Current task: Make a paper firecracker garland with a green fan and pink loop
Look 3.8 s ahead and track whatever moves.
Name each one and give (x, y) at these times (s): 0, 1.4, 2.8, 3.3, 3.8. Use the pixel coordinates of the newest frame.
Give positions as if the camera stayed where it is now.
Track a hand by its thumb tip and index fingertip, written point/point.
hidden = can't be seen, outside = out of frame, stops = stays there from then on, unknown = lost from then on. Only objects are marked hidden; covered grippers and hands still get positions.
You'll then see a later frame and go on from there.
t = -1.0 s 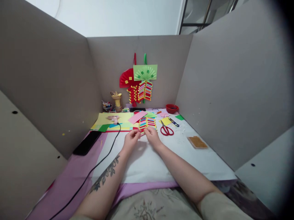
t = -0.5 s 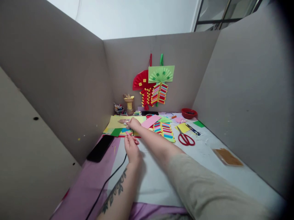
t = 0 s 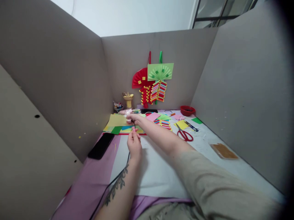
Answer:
pink hot glue gun: (128, 113) (168, 135) (168, 134) stops
small pink paper tassel: (134, 129) (151, 134) stops
left hand: (135, 130)/(139, 130) (151, 134)/(151, 138) stops
right hand: (127, 116)/(129, 114) (163, 141)/(163, 142) (164, 141)/(166, 143) (164, 141)/(164, 143) (164, 141)/(163, 141)

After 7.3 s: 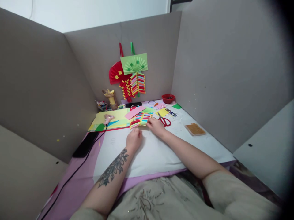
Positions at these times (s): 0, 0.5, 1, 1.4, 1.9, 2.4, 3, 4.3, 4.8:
left hand: (141, 132)/(140, 134) (141, 130)/(140, 131) (141, 131)/(140, 132) (141, 132)/(141, 132) (129, 129)/(131, 134) (133, 132)/(135, 134) (132, 136)/(135, 138) (127, 120)/(131, 120) (125, 115)/(125, 113)
right hand: (147, 123)/(147, 124) (147, 125)/(147, 126) (148, 128)/(148, 129) (145, 130)/(138, 126) (146, 131)/(138, 128) (147, 132)/(138, 129) (147, 132)/(139, 129) (145, 106)/(144, 105) (144, 102)/(145, 102)

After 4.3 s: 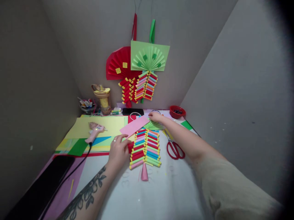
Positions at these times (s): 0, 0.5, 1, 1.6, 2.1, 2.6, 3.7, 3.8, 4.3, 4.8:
small pink paper tassel: (144, 173) (144, 173) (148, 162) (155, 138) (158, 119) (155, 108) (129, 127) (134, 123) (150, 108) (128, 126)
paper firecracker garland with green fan and blue backing: (146, 142) (147, 140) (159, 108) (175, 101) (169, 91) (169, 80) (143, 86) (148, 84) (162, 83) (141, 88)
pink rectangular paper sheet: (135, 126) (135, 122) (121, 119) (118, 124) (109, 128) stops
left hand: (126, 144)/(131, 144) (122, 130)/(122, 126) (119, 128)/(119, 121) (126, 130)/(123, 123) (127, 134)/(126, 126) (127, 137)/(127, 130) (130, 128)/(130, 128) (132, 131)/(129, 125) (127, 129)/(129, 134) (129, 129)/(129, 126)
right hand: (151, 118)/(149, 117) (151, 115)/(153, 115) (181, 79)/(182, 80) (196, 60)/(197, 62) (179, 66)/(184, 62) (182, 46)/(184, 47) (152, 44)/(155, 45) (156, 44)/(159, 45) (172, 50)/(172, 52) (149, 48)/(149, 49)

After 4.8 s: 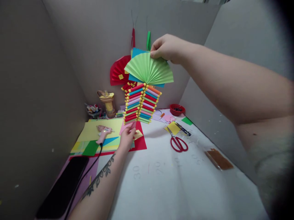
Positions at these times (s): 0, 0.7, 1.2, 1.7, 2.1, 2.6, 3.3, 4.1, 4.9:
small pink paper tassel: (134, 125) (138, 126) (147, 118) (157, 111) stops
paper firecracker garland with green fan and blue backing: (144, 90) (146, 90) (159, 100) (158, 129) stops
left hand: (136, 127)/(135, 126) (140, 130)/(141, 134) (130, 126)/(132, 129) (149, 152)/(148, 149) (146, 146)/(146, 147) (147, 146)/(146, 147) (147, 145)/(147, 146) (145, 136)/(144, 139) (143, 135)/(141, 136)
right hand: (151, 57)/(150, 57) (152, 58)/(152, 58) (162, 90)/(161, 89) (163, 159)/(161, 160) (161, 159)/(153, 151) (162, 158)/(153, 156) (165, 142)/(170, 145) (162, 145)/(166, 145) (140, 119)/(143, 122)

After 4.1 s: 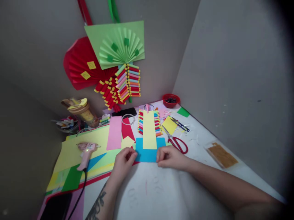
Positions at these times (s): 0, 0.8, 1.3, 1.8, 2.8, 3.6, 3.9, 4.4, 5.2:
pink rectangular paper sheet: (115, 133) (115, 133) (115, 133) (115, 133) (115, 133) (119, 152) (151, 179) (131, 165) (107, 118)
red-handled scissors: (175, 142) (175, 142) (175, 142) (175, 142) (175, 142) (175, 142) (175, 142) (176, 143) (166, 141)
left hand: (136, 152)/(136, 155) (133, 152)/(131, 152) (127, 153)/(127, 154) (127, 154)/(127, 155) (129, 160)/(129, 162) (117, 165)/(118, 162) (144, 214)/(146, 205) (138, 179)/(134, 168) (108, 141)/(107, 130)
right hand: (157, 165)/(163, 163) (119, 146)/(127, 146) (136, 155)/(140, 155) outside (164, 159)/(168, 163) (166, 161)/(162, 153) (166, 170)/(160, 150) (179, 148)/(182, 146) (160, 164)/(159, 153)

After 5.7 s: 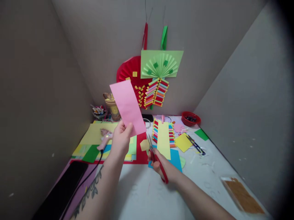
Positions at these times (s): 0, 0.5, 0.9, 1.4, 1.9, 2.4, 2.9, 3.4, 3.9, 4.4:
pink rectangular paper sheet: (129, 108) (141, 113) (142, 113) (141, 112) (142, 112) (142, 112) (142, 112) (144, 114) (148, 115) (149, 115)
red-handled scissors: (155, 157) (157, 156) (157, 155) (157, 155) (157, 153) (157, 153) (157, 152) (158, 153) stops
left hand: (133, 123)/(133, 119) (145, 127)/(145, 125) (146, 128)/(146, 125) (145, 128)/(146, 125) (146, 128)/(146, 125) (146, 128)/(146, 125) (147, 128)/(147, 125) (148, 130)/(148, 126) (151, 132)/(151, 129) (151, 133)/(152, 131)
right hand: (148, 162)/(149, 158) (151, 158)/(151, 156) (152, 157)/(152, 155) (152, 155)/(153, 156) (152, 155)/(153, 156) (151, 155)/(154, 157) (151, 155)/(155, 157) (151, 155)/(155, 157) (155, 153)/(154, 155) (155, 152)/(155, 155)

